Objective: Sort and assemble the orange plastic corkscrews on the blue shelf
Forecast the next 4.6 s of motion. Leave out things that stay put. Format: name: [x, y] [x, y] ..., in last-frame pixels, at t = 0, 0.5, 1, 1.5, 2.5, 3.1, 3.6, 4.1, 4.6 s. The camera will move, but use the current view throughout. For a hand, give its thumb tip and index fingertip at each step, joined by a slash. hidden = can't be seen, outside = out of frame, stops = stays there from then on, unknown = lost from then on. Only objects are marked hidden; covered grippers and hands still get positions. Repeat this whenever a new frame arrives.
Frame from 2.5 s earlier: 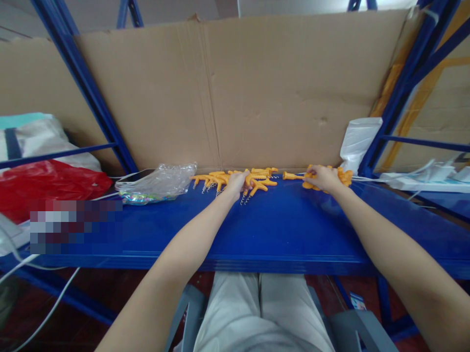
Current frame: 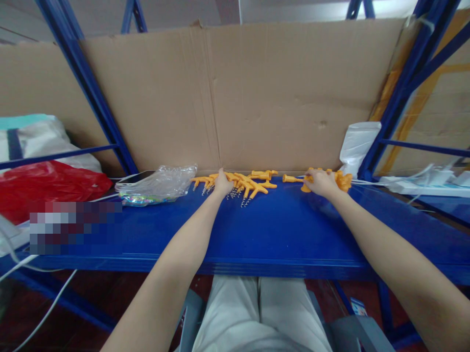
left hand: [233, 182]/[227, 169] [231, 181]/[226, 172] [240, 179]/[242, 171] [248, 183]/[250, 182] [262, 193]/[263, 186] [253, 166]/[253, 171] [261, 172]/[259, 176] [256, 172]/[256, 174] [258, 176]/[259, 178]
right hand: [304, 179]/[304, 176] [294, 178]/[292, 175] [267, 179]/[264, 173] [270, 176]/[269, 175] [278, 178]/[277, 175] [278, 174]/[273, 168] [284, 161]/[282, 164] [277, 175]/[278, 179] [282, 185]/[280, 184]

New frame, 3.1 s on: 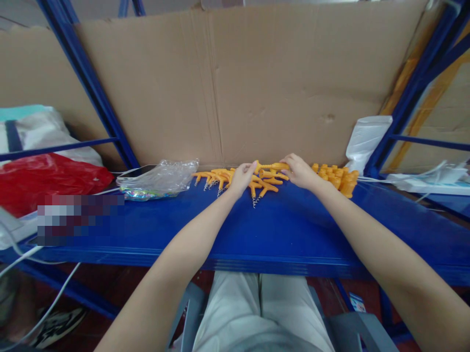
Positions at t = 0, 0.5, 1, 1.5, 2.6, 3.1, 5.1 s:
orange flared corkscrew sleeve: [279, 167] [286, 168] [281, 172] [285, 177] [282, 162] [284, 166] hidden
left hand: [257, 162]/[256, 166] [265, 167]/[262, 171] [260, 168]/[259, 170] [261, 172]/[263, 173] [256, 163]/[255, 164] [256, 164]/[255, 165] [253, 166]/[253, 169]
right hand: [282, 170]/[276, 164] [289, 156]/[287, 160] [281, 170]/[283, 175] [286, 181]/[284, 180] [286, 159]/[283, 158] [287, 159]/[283, 161] unknown

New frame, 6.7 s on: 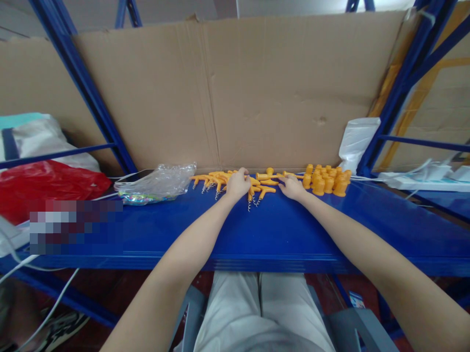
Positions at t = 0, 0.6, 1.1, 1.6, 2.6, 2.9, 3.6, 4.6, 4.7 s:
orange T-handle corkscrew: [280, 177] [283, 169] [269, 176] [254, 166] [261, 169] [261, 172] [258, 170] [251, 169] [250, 170]
orange flared corkscrew sleeve: hidden [295, 187] [286, 192] [279, 171] [283, 170] [283, 170] [278, 175] [276, 169] [277, 168]
left hand: [248, 177]/[250, 175] [258, 178]/[259, 174] [265, 177]/[265, 180] [252, 166]/[254, 168] [265, 165]/[262, 173] [263, 167]/[262, 174] [261, 167]/[258, 172] [250, 167]/[252, 170] [250, 166]/[252, 171]
right hand: [279, 183]/[277, 178] [290, 162]/[283, 161] [271, 169]/[268, 162] [282, 162]/[278, 173] [288, 164]/[292, 167] [288, 161]/[293, 167] [276, 177]/[278, 176] [278, 169]/[282, 170] [278, 172]/[282, 166]

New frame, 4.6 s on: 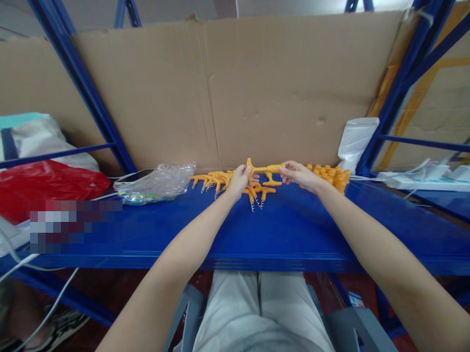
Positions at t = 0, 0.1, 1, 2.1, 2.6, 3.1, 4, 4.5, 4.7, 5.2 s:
orange T-handle corkscrew: [250, 169] [250, 170] [253, 174] [243, 172] [248, 180] [251, 181] hidden hidden hidden hidden
orange flared corkscrew sleeve: [275, 169] [276, 168] [281, 177] [303, 171] [303, 184] hidden hidden hidden hidden hidden
orange T-handle corkscrew: [272, 183] [272, 183] [272, 183] [272, 183] [272, 183] [272, 183] [276, 170] [283, 156] [274, 161] [253, 162]
orange flared corkscrew sleeve: [269, 176] [269, 176] [269, 176] [269, 176] [269, 176] [269, 176] [278, 175] [276, 167] [273, 176] [274, 167]
left hand: [250, 166]/[251, 170] [250, 166]/[251, 170] [255, 169]/[254, 175] [243, 166]/[244, 173] [251, 173]/[244, 178] [244, 179]/[246, 177] [263, 192]/[265, 189] [259, 184]/[259, 177] [262, 175]/[257, 157] [255, 166]/[256, 164]
right hand: [277, 168]/[281, 170] [277, 172]/[281, 166] [284, 181]/[278, 175] [299, 178]/[302, 175] [305, 190]/[304, 183] [292, 178]/[289, 175] [282, 170]/[277, 169] [289, 156]/[289, 156] [280, 159]/[280, 160] [276, 157]/[274, 162]

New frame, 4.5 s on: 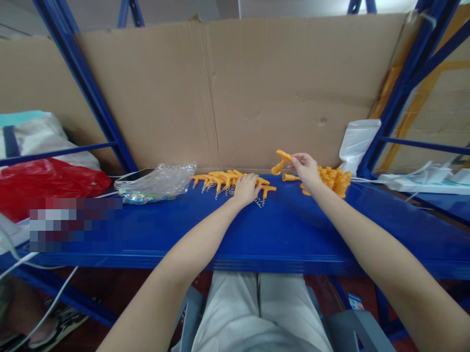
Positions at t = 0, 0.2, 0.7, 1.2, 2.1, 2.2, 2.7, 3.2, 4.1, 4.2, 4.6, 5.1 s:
orange T-handle corkscrew: [285, 156] [275, 162] [254, 163] [251, 164] [251, 166] [251, 166] [260, 170] [255, 172] [261, 169] [260, 168] [253, 173] [253, 175]
orange flared corkscrew sleeve: [278, 168] [275, 176] [275, 168] [277, 169] [274, 170] [274, 170] [277, 180] [274, 174] [276, 179] [276, 177] [275, 177] [279, 179]
left hand: [260, 185]/[260, 177] [263, 176]/[258, 158] [256, 167]/[257, 164] [254, 167]/[254, 166] [254, 167]/[253, 171] [254, 166]/[253, 170] [263, 173]/[260, 173] [260, 169]/[257, 175] [263, 173]/[260, 173] [265, 171]/[259, 172] [255, 172]/[255, 176] [257, 176]/[254, 176]
right hand: [290, 156]/[290, 157] [281, 160]/[282, 161] [277, 158]/[275, 162] [278, 163]/[279, 167] [276, 165]/[277, 169] [276, 165]/[277, 168] [273, 186]/[276, 188] [277, 175]/[278, 174] [274, 184]/[276, 188] [275, 181]/[276, 184] [274, 180]/[275, 176] [275, 181]/[271, 178]

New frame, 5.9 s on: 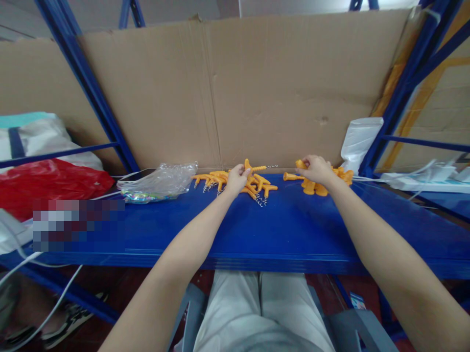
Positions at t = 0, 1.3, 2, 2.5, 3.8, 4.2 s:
orange T-handle corkscrew: [248, 169] [248, 180] hidden hidden hidden hidden
orange flared corkscrew sleeve: [302, 164] [300, 182] [299, 184] stops
orange flared corkscrew sleeve: [289, 177] [289, 177] [284, 170] [280, 165] [276, 171] [282, 175]
left hand: [250, 169]/[250, 171] [245, 176]/[247, 175] [247, 179]/[246, 176] [241, 174]/[240, 170] [259, 168]/[256, 173] [260, 169]/[257, 171]
right hand: [296, 168]/[300, 164] [296, 174]/[295, 173] [286, 178]/[281, 177] [280, 166]/[278, 163] [277, 174]/[273, 170] [274, 177]/[277, 177]

